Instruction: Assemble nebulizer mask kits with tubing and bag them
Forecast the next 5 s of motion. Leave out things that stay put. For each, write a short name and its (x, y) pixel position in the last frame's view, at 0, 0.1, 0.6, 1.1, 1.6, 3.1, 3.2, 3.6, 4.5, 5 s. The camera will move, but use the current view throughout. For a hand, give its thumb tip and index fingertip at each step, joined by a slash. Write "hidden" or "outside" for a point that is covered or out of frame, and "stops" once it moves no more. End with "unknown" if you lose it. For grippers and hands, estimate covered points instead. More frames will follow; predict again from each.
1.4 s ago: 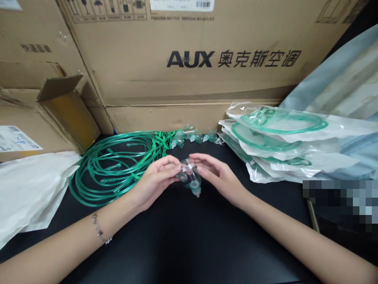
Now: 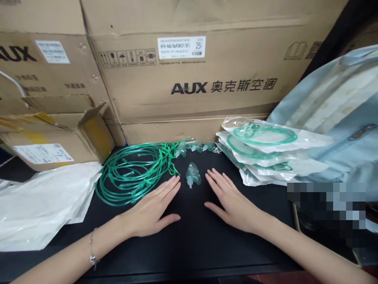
green elastic strap: hidden hidden hidden hidden hidden (174, 159) (175, 156) (164, 148) (186, 168) (189, 178)
left hand: (177, 215)/(184, 184) (176, 217)/(183, 187) (177, 214)/(184, 189) (177, 214)/(184, 190) (177, 214)/(183, 191) (175, 159)/(174, 165) (177, 148)/(174, 154) (151, 135)/(153, 137) (184, 167)/(180, 165) (181, 170)/(179, 168)
right hand: (206, 198)/(201, 174) (207, 207)/(200, 184) stops

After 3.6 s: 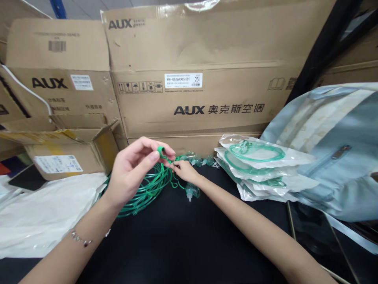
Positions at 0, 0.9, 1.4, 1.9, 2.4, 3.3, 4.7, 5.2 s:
clear green nebulizer mask: (192, 191) (192, 191) (192, 191) (192, 189) (188, 188) (187, 203) (188, 205) (186, 208)
green elastic strap: (168, 163) (186, 182) (188, 192) (186, 200) (184, 211) (177, 215) (178, 217) (179, 222)
left hand: (159, 154)/(161, 155) (184, 180)/(180, 179) (181, 183)/(180, 182) (186, 190)/(187, 183) (181, 181)/(175, 182) (179, 191)/(180, 194) (180, 195)/(179, 195) (185, 193)/(184, 192)
right hand: (170, 166)/(170, 172) (200, 168)/(195, 167) (216, 184)/(204, 184) (199, 190)/(190, 178) (192, 182)/(189, 181) (187, 193)/(185, 194) (187, 194)/(183, 195) (186, 199)/(182, 199)

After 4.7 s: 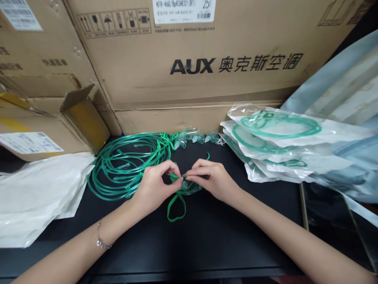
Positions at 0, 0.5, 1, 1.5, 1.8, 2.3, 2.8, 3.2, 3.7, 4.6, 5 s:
clear green nebulizer mask: (189, 187) (186, 191) (185, 196) (187, 189) (186, 189) (188, 187) (188, 189) (188, 190) (188, 188) (187, 193) (188, 193)
green elastic strap: (177, 203) (178, 208) (179, 219) (180, 215) (182, 214) (179, 208) (182, 209) (179, 208) (183, 207) (189, 210) (190, 210)
left hand: (179, 178)/(178, 178) (185, 177)/(184, 175) (184, 182)/(184, 188) (148, 206)/(155, 210) (176, 183)/(177, 187) (176, 181)/(178, 186) (175, 183)/(176, 187) (176, 184)/(176, 188) (176, 180)/(176, 186) (181, 184)/(183, 188) (182, 185)/(182, 189)
right hand: (187, 177)/(182, 178) (186, 183)/(181, 183) (186, 187)/(183, 187) (188, 181)/(188, 182) (188, 182)/(188, 182) (188, 179)/(187, 180) (188, 181)/(184, 181) (188, 180)/(183, 182) (191, 177)/(185, 181) (191, 183)/(187, 185) (191, 184)/(186, 184)

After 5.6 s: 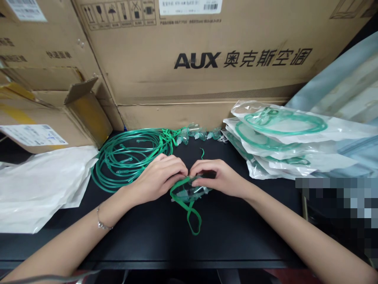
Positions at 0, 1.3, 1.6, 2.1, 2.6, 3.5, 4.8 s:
clear green nebulizer mask: (191, 190) (198, 191) (198, 188) (191, 174) (174, 155) (172, 159) (180, 166)
green elastic strap: (189, 208) (188, 207) (187, 202) (171, 191) (164, 180) (172, 186) (189, 202)
left hand: (184, 175)/(185, 179) (181, 172)/(182, 177) (178, 173)/(178, 177) (187, 173)/(189, 169) (174, 153)/(165, 154) (174, 155)/(173, 147) (188, 165)/(184, 154)
right hand: (192, 184)/(190, 182) (194, 182)/(192, 185) (195, 179)/(191, 182) (199, 156)/(190, 151) (193, 167)/(183, 159) (200, 161)/(199, 163) (194, 166)/(192, 169)

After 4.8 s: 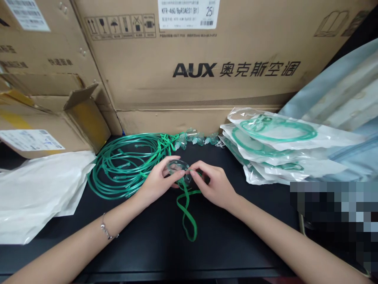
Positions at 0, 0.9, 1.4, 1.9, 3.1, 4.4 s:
green elastic strap: (187, 208) (199, 209) (200, 209) (197, 211) (188, 205) (196, 204)
left hand: (185, 171)/(182, 159) (189, 175)/(186, 166) (187, 176)/(190, 164) (186, 174)/(187, 159) (179, 166)/(180, 166) (186, 170)/(180, 160)
right hand: (192, 172)/(189, 175) (196, 173)/(197, 180) (195, 172)/(197, 179) (189, 172)/(186, 169) (203, 163)/(206, 170) (188, 174)/(193, 174)

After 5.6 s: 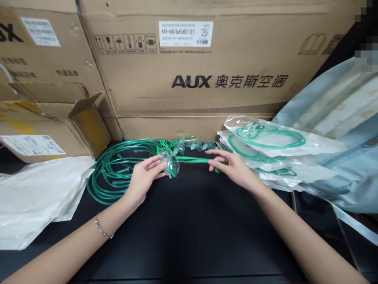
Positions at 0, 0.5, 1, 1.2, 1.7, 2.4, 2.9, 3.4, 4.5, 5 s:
clear green nebulizer mask: (169, 165) (181, 176) stops
green elastic strap: (194, 161) (196, 181) (199, 178) stops
coiled green tubing: hidden hidden hidden hidden hidden hidden hidden hidden (133, 160) (126, 141)
left hand: (167, 161)/(162, 155) (186, 174)/(176, 174) (176, 180)/(174, 176) (177, 211)/(176, 185) (177, 212)/(177, 187) (177, 212)/(176, 188) (177, 211)/(177, 188) (178, 212)/(178, 188) (111, 146)/(114, 147) (93, 125)/(94, 123)
right hand: (206, 164)/(203, 163) (203, 178)/(202, 180) (206, 178)/(203, 163) (200, 219)/(188, 193) (198, 221)/(189, 196) unknown

